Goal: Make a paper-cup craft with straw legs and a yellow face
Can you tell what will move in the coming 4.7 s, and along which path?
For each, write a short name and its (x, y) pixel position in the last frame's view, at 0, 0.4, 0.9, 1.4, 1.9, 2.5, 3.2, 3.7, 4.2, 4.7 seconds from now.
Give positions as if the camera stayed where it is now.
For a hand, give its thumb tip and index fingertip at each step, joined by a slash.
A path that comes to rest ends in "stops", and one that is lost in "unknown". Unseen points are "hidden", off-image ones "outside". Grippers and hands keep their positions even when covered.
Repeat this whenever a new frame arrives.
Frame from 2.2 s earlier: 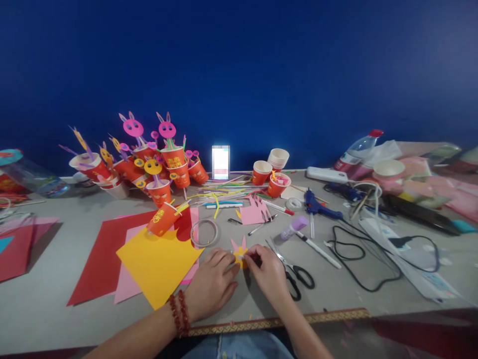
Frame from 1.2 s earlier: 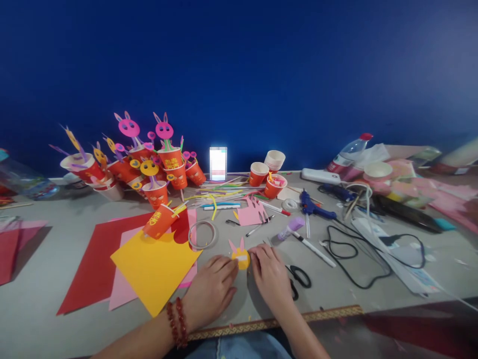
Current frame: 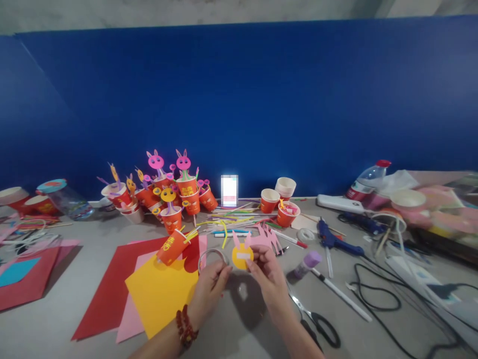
yellow paper face with pink ears: (242, 256) (240, 259) (234, 266) (232, 266) (232, 263) (230, 267) (232, 268) (232, 269) (221, 272) (236, 266)
left hand: (232, 267)/(225, 284) (228, 268)/(233, 271) (228, 269)/(229, 276) (229, 269)/(230, 279) (226, 276)/(230, 282) (224, 277)/(229, 284) (225, 278)/(230, 284) (223, 270)/(227, 281) (227, 275)/(226, 287) (235, 279)/(240, 293)
right hand: (250, 258)/(250, 250) (248, 261)/(249, 251) (244, 266)/(244, 256) (241, 272)/(236, 270) (237, 272)/(230, 272) (235, 275)/(229, 274) (238, 274)/(232, 279) (254, 263)/(251, 270) (241, 263)/(243, 272) (248, 264)/(249, 272)

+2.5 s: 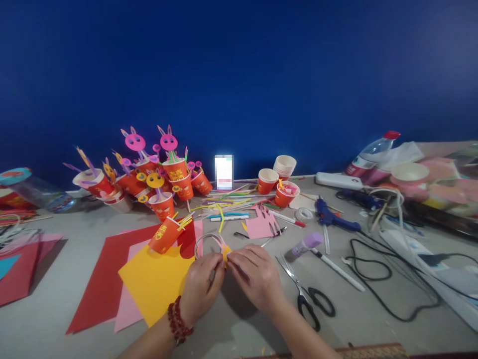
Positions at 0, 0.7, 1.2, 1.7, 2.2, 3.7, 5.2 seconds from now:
yellow paper face with pink ears: (226, 253) (229, 254) (229, 255) (217, 261) (233, 253) (254, 245) (253, 266)
red paper cup with yellow straws: (165, 235) (165, 235) (165, 235) (165, 235) (165, 235) (227, 287) (235, 293)
left hand: (221, 263)/(226, 270) (222, 264)/(227, 269) (220, 256)/(224, 267) (223, 264)/(223, 276) (233, 265)/(238, 278) (226, 296)/(210, 255) (242, 302)/(230, 264)
right hand: (233, 261)/(226, 262) (235, 261)/(229, 265) (252, 248)/(249, 255) (239, 249)/(241, 257) (246, 252)/(247, 258) (267, 247)/(266, 249) (265, 264)/(267, 267)

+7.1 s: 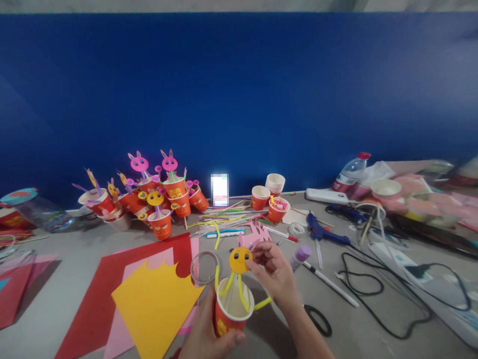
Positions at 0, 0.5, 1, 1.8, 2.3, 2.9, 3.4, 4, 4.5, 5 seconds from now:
yellow paper face with pink ears: (240, 260) (247, 264) (249, 266) (249, 267) (248, 265) (245, 262) stops
red paper cup with yellow straws: (233, 308) (237, 312) (238, 315) (238, 317) (237, 316) (235, 311) (233, 307) (233, 305) (235, 309) (235, 309)
left hand: (241, 334)/(228, 278) (244, 336)/(230, 280) (245, 342)/(229, 282) (248, 350)/(232, 285) (247, 345)/(234, 283) (246, 341)/(237, 284) (239, 336)/(229, 280) (242, 329)/(232, 281) (244, 334)/(232, 279) (241, 336)/(230, 278)
right hand: (247, 260)/(254, 251) (241, 269)/(242, 265) (242, 272)/(242, 267) (238, 274)/(244, 281) (238, 271)/(240, 278) (236, 270)/(232, 271) (249, 261)/(236, 272) (237, 265)/(234, 275) (236, 263)/(232, 278) (236, 262)/(233, 280)

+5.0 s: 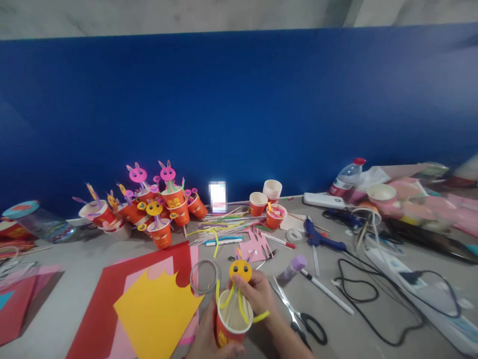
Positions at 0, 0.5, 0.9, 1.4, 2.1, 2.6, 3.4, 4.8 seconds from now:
yellow paper face with pink ears: (240, 271) (195, 237) (195, 228) (198, 225) (199, 233) stops
red paper cup with yellow straws: (233, 319) (187, 274) (184, 256) (185, 253) (184, 252) (180, 253) stops
large yellow paper sheet: (155, 312) (155, 312) (155, 312) (155, 312) (155, 312) (155, 328) (161, 350) outside
left hand: (238, 348)/(228, 287) (194, 278)/(184, 260) (190, 254)/(187, 245) (187, 254)/(182, 242) (183, 281)/(183, 270) (193, 293)/(185, 292) (178, 314)/(176, 309) (191, 308)/(202, 309)
right hand: (233, 274)/(231, 291) (238, 264)/(233, 266) (237, 267)/(234, 274) (233, 270)/(232, 280) (227, 278)/(228, 289) (224, 288)/(224, 300) (225, 291)/(224, 302) (214, 316)/(214, 314)

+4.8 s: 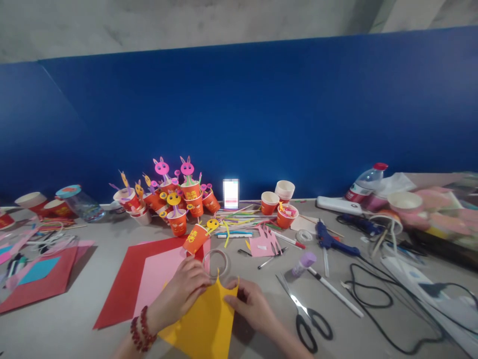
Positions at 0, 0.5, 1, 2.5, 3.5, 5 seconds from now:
large yellow paper sheet: (202, 324) (168, 308) (164, 315) (164, 309) stops
jagged pink paper scrap: (263, 244) (262, 240) (265, 232) (236, 284) (237, 288) (241, 286)
left hand: (205, 285)/(214, 288) (182, 272)/(186, 279) (201, 278)/(207, 278) (235, 285)/(235, 275) (236, 291)/(237, 283) (241, 294)/(244, 304)
right hand: (225, 296)/(224, 295) (257, 255)/(256, 251) (266, 239)/(262, 236) (264, 279)/(262, 299) (250, 301)/(245, 295) (242, 288)/(248, 292)

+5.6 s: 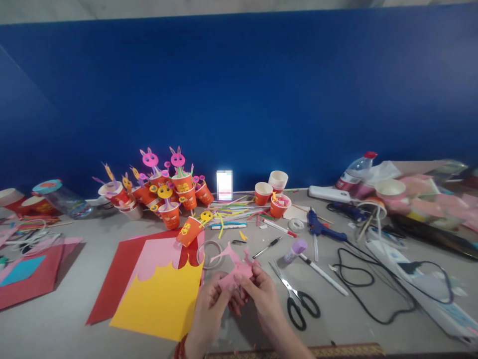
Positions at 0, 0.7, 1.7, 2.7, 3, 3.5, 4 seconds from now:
left hand: (236, 280)/(238, 287) (235, 281)/(239, 290) (240, 280)/(240, 289) (244, 276)/(241, 284) (242, 274)/(239, 283) (241, 287)/(243, 282) (239, 270)/(241, 283)
right hand: (235, 272)/(242, 280) (237, 271)/(243, 281) (236, 271)/(243, 281) (243, 266)/(251, 284) (243, 267)/(249, 285) (250, 260)/(257, 279) (268, 266)/(260, 276)

